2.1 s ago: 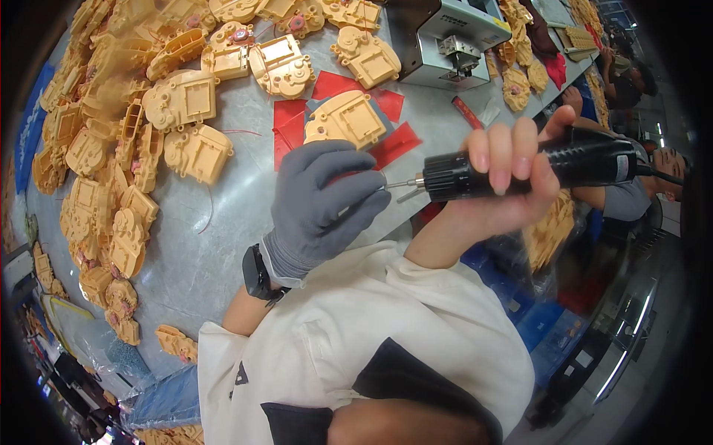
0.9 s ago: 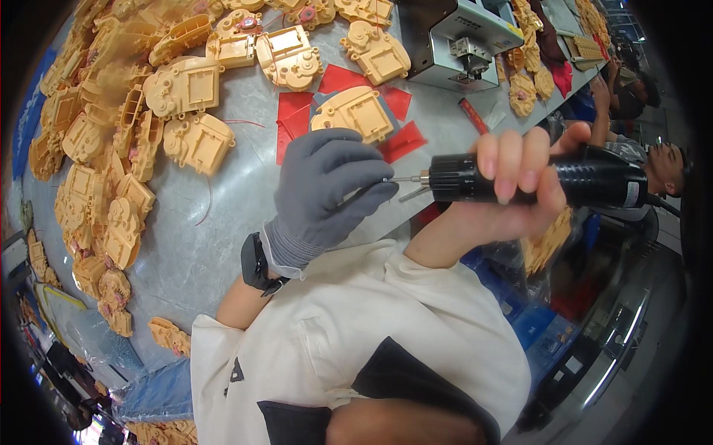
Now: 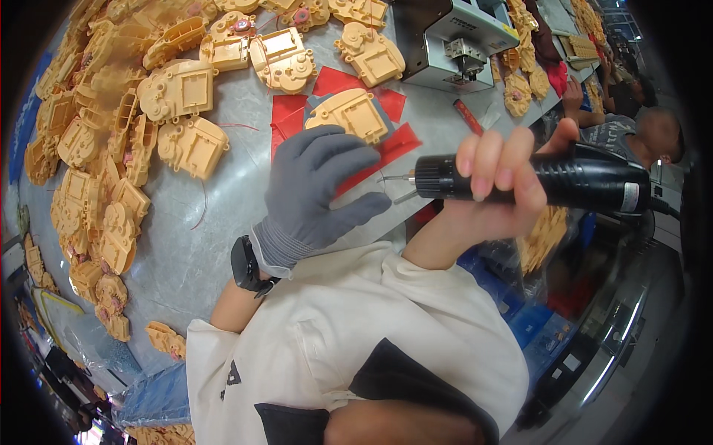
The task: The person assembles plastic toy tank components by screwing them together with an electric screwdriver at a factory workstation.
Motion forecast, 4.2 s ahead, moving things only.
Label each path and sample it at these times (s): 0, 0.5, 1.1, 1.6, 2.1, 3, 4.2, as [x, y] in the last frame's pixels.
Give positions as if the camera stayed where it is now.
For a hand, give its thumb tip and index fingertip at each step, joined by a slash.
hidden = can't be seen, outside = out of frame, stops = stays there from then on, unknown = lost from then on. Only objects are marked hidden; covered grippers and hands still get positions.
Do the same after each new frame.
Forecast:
black electric screwdriver: [531, 179] [512, 140] [505, 132] [474, 118] [489, 144] [534, 145] [568, 24]
left hand: [372, 197]/[371, 152] [361, 157]/[350, 107] [361, 157]/[347, 106] [355, 162]/[337, 117] [352, 162]/[335, 115] [354, 168]/[335, 114] [347, 147]/[359, 94]
right hand: [526, 173]/[574, 108] [455, 116]/[508, 75] [418, 113]/[474, 70] [385, 116]/[433, 75] [403, 140]/[442, 87] [511, 131]/[531, 102] [562, 17]/[582, 36]

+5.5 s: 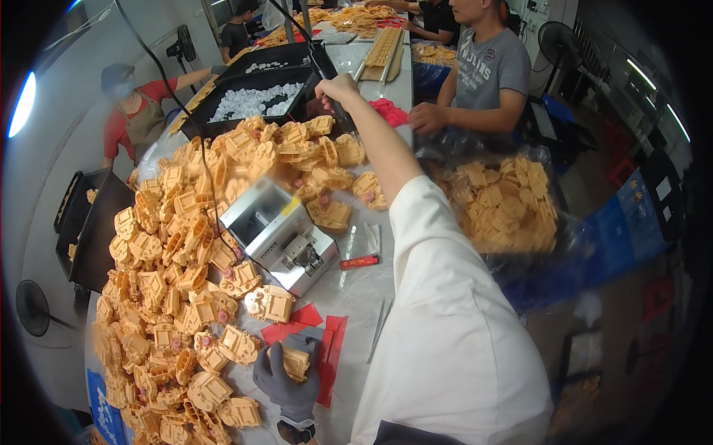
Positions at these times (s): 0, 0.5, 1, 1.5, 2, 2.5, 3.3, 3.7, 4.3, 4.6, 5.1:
black electric screwdriver: [331, 86] [349, 167] [393, 262] [393, 290] [386, 303] [373, 308] [381, 301] [371, 309] [367, 313] [373, 314] [373, 315]
tan plastic toy tank housing: [290, 363] [295, 353] [296, 352] [292, 356] [296, 353] [294, 354] [284, 370] [247, 428] [261, 443] [263, 415] [281, 381]
left hand: [309, 355]/[277, 344] [310, 365]/[279, 332] [320, 366]/[278, 333] [312, 368]/[276, 341] [310, 370]/[279, 343] [309, 371]/[278, 347] [304, 386]/[256, 364] [239, 428]/[253, 397] outside/[256, 418] [257, 425]/[265, 399] [284, 412]/[273, 381]
right hand: [317, 95]/[331, 91] [333, 194]/[334, 177] [385, 287]/[372, 264] [380, 326]/[356, 285] [368, 334]/[351, 297] [357, 339]/[342, 303] [364, 327]/[350, 288] [353, 337]/[339, 301] [354, 343]/[334, 306] [356, 344]/[340, 308] [360, 340]/[343, 301]

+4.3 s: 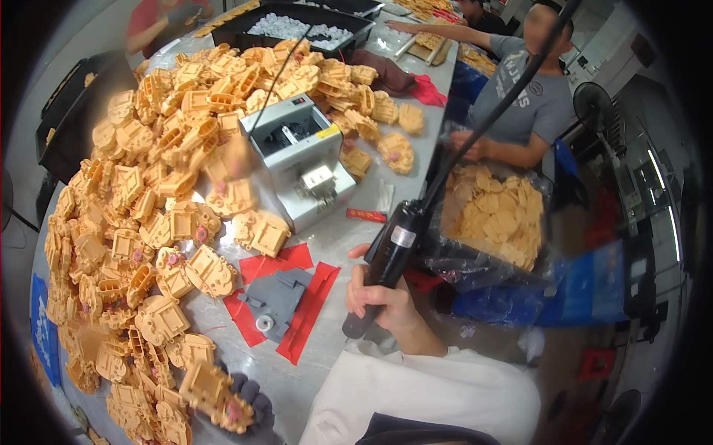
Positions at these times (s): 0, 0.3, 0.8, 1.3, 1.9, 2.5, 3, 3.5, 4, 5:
black electric screwdriver: [385, 267] [394, 270] [393, 271] [398, 279] [406, 275] [403, 265] [402, 262] [403, 260] [400, 258] [392, 259]
tan plastic toy tank housing: [216, 396] [226, 363] [260, 325] [265, 316] [266, 302] [269, 303] [278, 293] [275, 300] stops
left hand: [200, 398]/[215, 364] [217, 374]/[232, 342] [259, 363]/[247, 323] [243, 346]/[264, 306] [255, 319]/[246, 299] [295, 319]/[243, 291] [299, 306]/[263, 277] [299, 318]/[252, 294] [300, 307]/[264, 286] [292, 313]/[252, 291]
right hand: [364, 296]/[349, 251] [368, 298]/[356, 255] [372, 295]/[361, 248] [399, 281]/[383, 233] [401, 277]/[390, 231] [384, 286]/[375, 241] [379, 283]/[372, 240] [379, 280]/[373, 237] [374, 276]/[371, 237] [366, 275]/[366, 236]

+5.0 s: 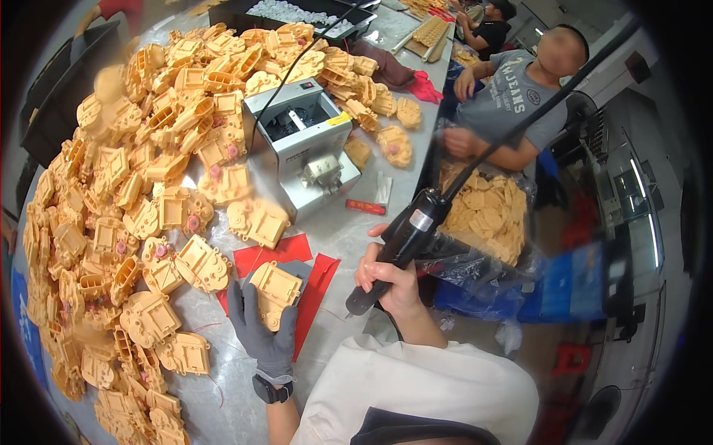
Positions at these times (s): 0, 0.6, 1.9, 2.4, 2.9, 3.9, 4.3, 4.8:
black electric screwdriver: [399, 250] [456, 175] [394, 134] [381, 131] [327, 324] [319, 321] [289, 306] [409, 187]
right hand: [374, 267]/[371, 228] [419, 174]/[436, 137] [352, 133]/[368, 105] [348, 140]/[361, 115] [305, 332]/[303, 271] [273, 344]/[263, 313] [274, 320]/[254, 252] [386, 180]/[396, 134]

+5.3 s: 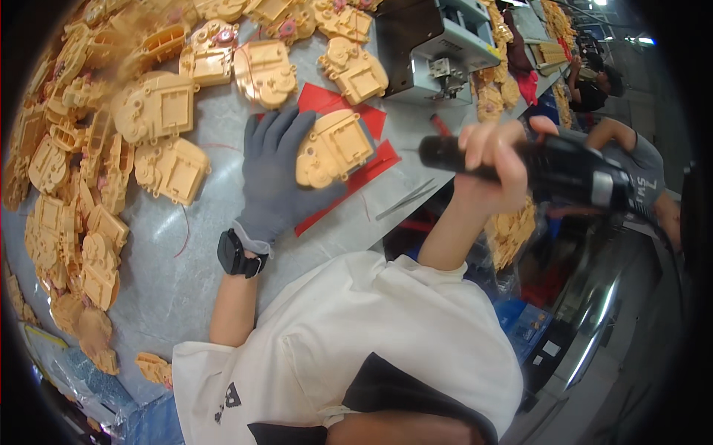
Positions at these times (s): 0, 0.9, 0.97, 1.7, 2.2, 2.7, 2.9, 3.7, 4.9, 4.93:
black electric screwdriver: [529, 165] [443, 72] [441, 74] [366, 16] [516, 180] [503, 183] [504, 174] [514, 160] [535, 143] [534, 143]
tan plastic toy tank housing: [333, 148] [333, 152] [332, 154] [317, 133] [299, 124] [293, 123] [283, 121] [279, 125] [362, 382] [354, 389]
left hand: [336, 183]/[312, 117] [333, 181]/[310, 120] [332, 181]/[310, 118] [322, 142]/[296, 97] [288, 106]/[288, 92] [276, 110]/[282, 90] [269, 106]/[275, 88] [269, 122]/[265, 108] [329, 355]/outside [322, 366]/outside
right hand: [507, 147]/[539, 106] [349, 85]/[382, 28] [340, 90]/[372, 35] [318, 51]/[365, 11] [495, 185]/[518, 151] [488, 194]/[498, 170] [493, 184]/[499, 162] [509, 174]/[518, 138] [540, 130]/[544, 98] [538, 131]/[542, 98]

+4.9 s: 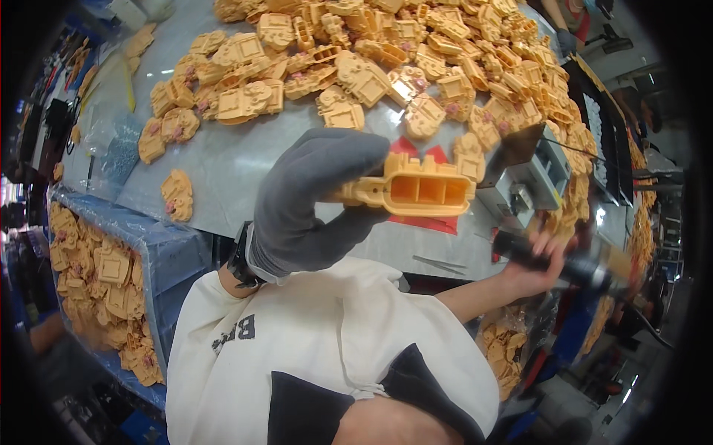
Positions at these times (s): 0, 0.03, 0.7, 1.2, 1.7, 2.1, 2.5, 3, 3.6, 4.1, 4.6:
black electric screwdriver: [551, 261] [551, 260] [533, 225] [460, 320] [442, 320] [437, 323] [428, 330] [479, 340] [492, 294] [508, 296] [533, 321]
tan plastic toy tank housing: [407, 189] [398, 192] [226, 241] [377, 201] [394, 213] [390, 215] [388, 228] [346, 204] hidden hidden hidden
tan plastic toy tank housing: [177, 195] [177, 195] [177, 195] [177, 195] [177, 195] [177, 195] [177, 195] [177, 195] [177, 195] [403, 193] [433, 185]
left hand: [377, 206]/[375, 137] [368, 208]/[364, 147] [230, 255]/[187, 222] [379, 210]/[377, 153] [399, 220]/[397, 150] [394, 224]/[392, 150] [386, 234]/[402, 164] [324, 219]/[306, 173] [207, 187]/[163, 169] [385, 201]/[393, 169] [435, 166]/[436, 145]
right hand: [559, 249]/[573, 234] [557, 248]/[571, 232] [541, 209]/[549, 194] [462, 384]/[528, 384] [424, 393]/[502, 422] [414, 396]/[491, 418] [408, 399]/[476, 423] [490, 402]/[536, 408] [516, 326]/[567, 307] [525, 324]/[584, 292] [545, 330]/[585, 311]

